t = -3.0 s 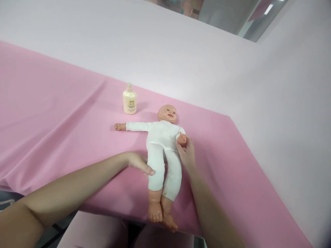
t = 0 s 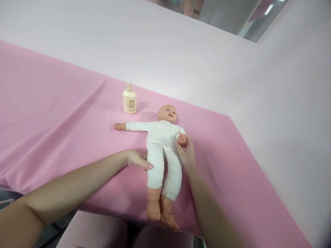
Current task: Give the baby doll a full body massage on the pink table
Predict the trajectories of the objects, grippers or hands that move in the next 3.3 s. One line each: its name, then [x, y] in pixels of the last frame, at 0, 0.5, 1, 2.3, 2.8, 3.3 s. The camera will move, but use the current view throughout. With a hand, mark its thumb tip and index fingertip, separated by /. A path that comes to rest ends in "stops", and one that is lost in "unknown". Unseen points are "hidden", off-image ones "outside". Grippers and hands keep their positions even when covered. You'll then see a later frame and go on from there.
left hand: [150, 165]/[155, 176] [160, 145]/[162, 158] [161, 139]/[162, 153] [140, 124]/[145, 126] [129, 116]/[132, 116] [123, 115]/[121, 116]
right hand: [177, 141]/[178, 136] [177, 141]/[179, 136] [178, 139]/[179, 137] [203, 137]/[201, 135] unknown

